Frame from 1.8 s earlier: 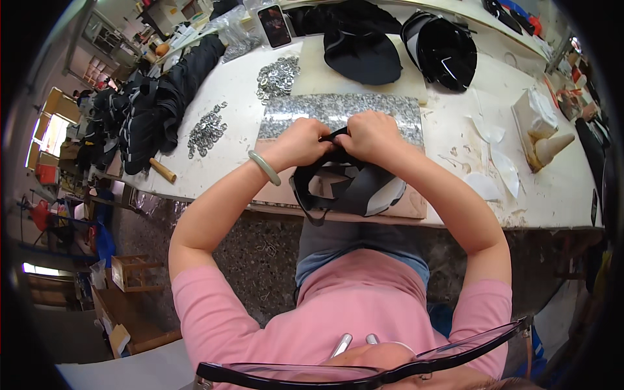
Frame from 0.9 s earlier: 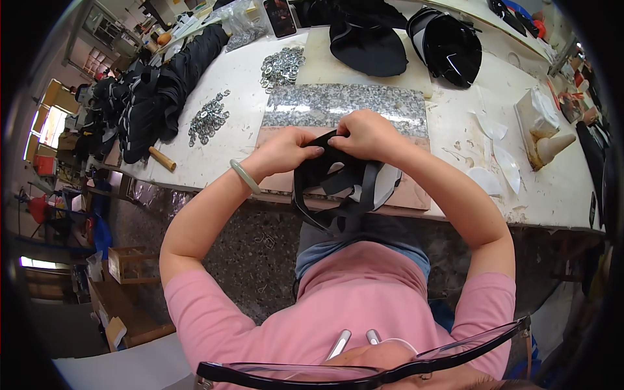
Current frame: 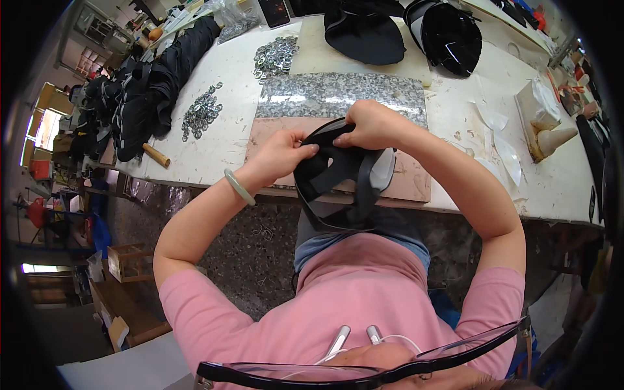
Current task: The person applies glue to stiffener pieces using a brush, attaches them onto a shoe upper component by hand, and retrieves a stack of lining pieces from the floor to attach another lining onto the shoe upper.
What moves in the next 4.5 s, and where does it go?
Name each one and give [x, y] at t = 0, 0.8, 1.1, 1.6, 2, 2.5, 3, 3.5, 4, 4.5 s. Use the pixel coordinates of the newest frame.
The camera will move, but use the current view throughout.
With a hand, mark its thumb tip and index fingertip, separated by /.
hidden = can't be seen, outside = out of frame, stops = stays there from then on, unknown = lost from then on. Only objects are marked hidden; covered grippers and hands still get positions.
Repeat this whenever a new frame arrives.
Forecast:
black glossy shoe upper: [343, 175] [343, 177] [344, 178] [324, 98] [326, 84] [330, 100] [341, 131] [329, 127] [336, 133] [347, 137]
left hand: [317, 150]/[318, 150] [316, 151]/[323, 165] [314, 155]/[319, 168] [328, 89]/[310, 48] [301, 95]/[294, 88] [321, 98]/[299, 77] [305, 186]/[291, 146] [294, 178]/[281, 136] [296, 169]/[269, 138] [299, 170]/[279, 132]
right hand: [341, 145]/[354, 133] [356, 141]/[369, 137] [347, 134]/[359, 135] [333, 78]/[330, 85] [337, 132]/[330, 111] [337, 159]/[345, 124] [339, 163]/[337, 148] [311, 160]/[314, 147] [321, 153]/[316, 150] [336, 155]/[337, 149]

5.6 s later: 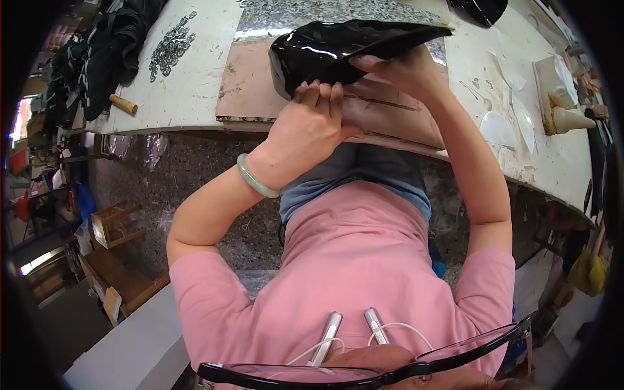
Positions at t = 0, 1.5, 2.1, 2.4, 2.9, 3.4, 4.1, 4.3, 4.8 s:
black glossy shoe upper: [346, 51] [332, 36] [332, 32] [329, 25] [324, 21] [364, 101] [365, 102] stops
left hand: [352, 134]/[337, 87] [357, 129]/[332, 95] [363, 118]/[344, 69] [373, 109]/[351, 68] outside [334, 92]/[345, 11] [328, 103]/[344, 55] [315, 101]/[328, 82] [321, 91]/[319, 74]
right hand: [357, 59]/[364, 46] [358, 43]/[372, 41] [354, 49]/[364, 35] [361, 36]/[371, 22] [355, 35]/[368, 17] [378, 81]/[371, 67] [411, 123]/[395, 106] [409, 104]/[396, 75] [395, 80]/[401, 69]

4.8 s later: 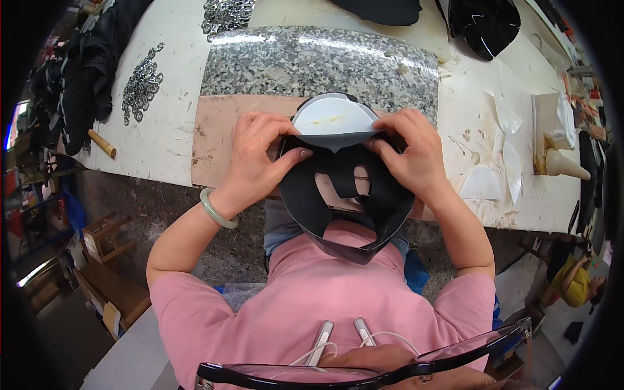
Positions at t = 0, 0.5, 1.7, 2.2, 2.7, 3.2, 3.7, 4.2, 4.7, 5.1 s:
black glossy shoe upper: [343, 174] [341, 170] [347, 172] [346, 175] [346, 176] [342, 178] [346, 120] [364, 168] [405, 161] [433, 161]
left hand: [296, 154]/[293, 136] [300, 155]/[312, 139] [329, 176]/[335, 161] [336, 174]/[340, 160] [323, 219]/[346, 195] [296, 238]/[324, 210] [258, 109]/[260, 73] [365, 172]/[366, 139] [365, 213]/[375, 176] [379, 183]/[375, 164]
right hand: [376, 141]/[384, 131] [366, 130]/[384, 128] [385, 192]/[374, 174] [360, 245]/[365, 221] [380, 235]/[384, 220] [402, 221]/[393, 202] [442, 147]/[418, 131] [411, 140]/[394, 119] [440, 188]/[442, 169] [455, 200]/[458, 154]

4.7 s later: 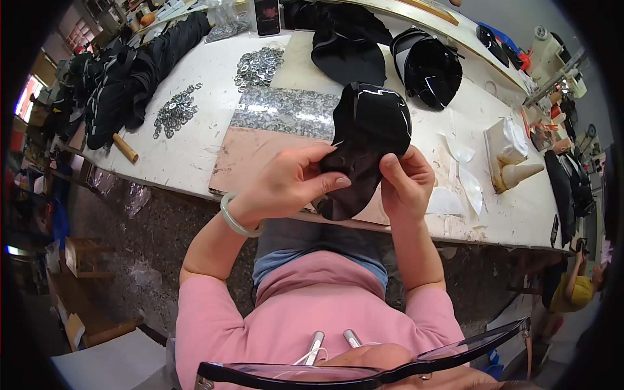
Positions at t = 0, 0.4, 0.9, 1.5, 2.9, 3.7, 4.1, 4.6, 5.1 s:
black glossy shoe upper: [365, 146] [378, 138] [340, 152] [356, 154] [345, 186] [347, 179] [340, 142] [330, 167] [308, 165]
left hand: [344, 182]/[349, 161] [350, 153]/[347, 145] [334, 185]/[334, 172] [334, 206]/[337, 191] [317, 236]/[312, 226] [326, 197]/[316, 196] [311, 192]/[309, 179] [299, 209]/[295, 194] [315, 218]/[305, 202]
right hand: [388, 160]/[388, 150] [395, 157]/[394, 137] [386, 172]/[366, 154] [386, 202]/[362, 169] [333, 217]/[329, 200] [347, 167]/[350, 156] [398, 138]/[396, 152] [344, 213]/[351, 202] [338, 212]/[338, 203]

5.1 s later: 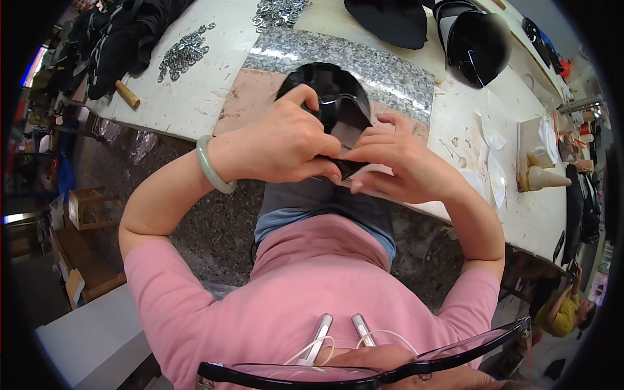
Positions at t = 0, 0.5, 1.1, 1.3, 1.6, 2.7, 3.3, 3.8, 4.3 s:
black glossy shoe upper: [330, 117] [330, 131] [339, 147] [347, 154] [349, 156] [337, 132] [329, 85] [323, 106] [323, 106]
left hand: [332, 181]/[323, 161] [324, 186]/[319, 165] [340, 160]/[334, 147] [354, 158]/[345, 142] [359, 158]/[347, 142] [301, 121]/[310, 109] [334, 143]/[362, 129] [332, 223]/[341, 158] [326, 216]/[339, 163]
right hand: [359, 177]/[361, 167] [361, 182]/[368, 175] [390, 174]/[386, 165] [383, 164]/[384, 159] [384, 167]/[391, 160] [353, 197]/[359, 191] [431, 168]/[439, 140] [346, 175]/[360, 124] [350, 190]/[359, 135]

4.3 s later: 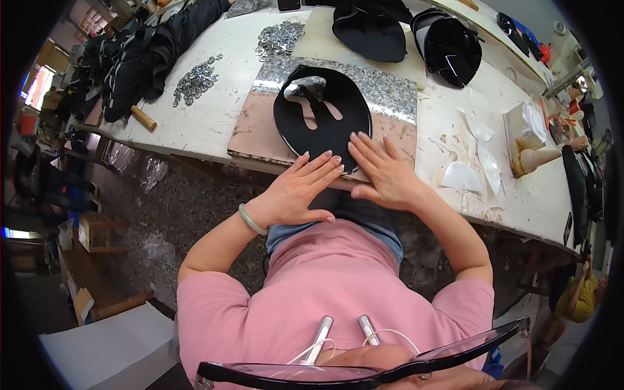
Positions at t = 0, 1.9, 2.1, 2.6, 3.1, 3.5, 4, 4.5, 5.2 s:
black glossy shoe upper: [322, 119] [322, 119] [324, 114] [335, 115] [369, 116] [369, 124] [367, 127] stops
left hand: [332, 216]/[339, 167] [239, 89]/[228, 91] [306, 118]/[281, 92] [297, 96]/[287, 81] [346, 78]/[349, 67] [356, 80]/[359, 67] stops
right hand: [352, 191]/[355, 142] [338, 202]/[327, 158] [359, 190]/[345, 166] [375, 121]/[378, 112] [398, 90]/[408, 69] [387, 88]/[385, 78] [384, 87]/[383, 79] stops

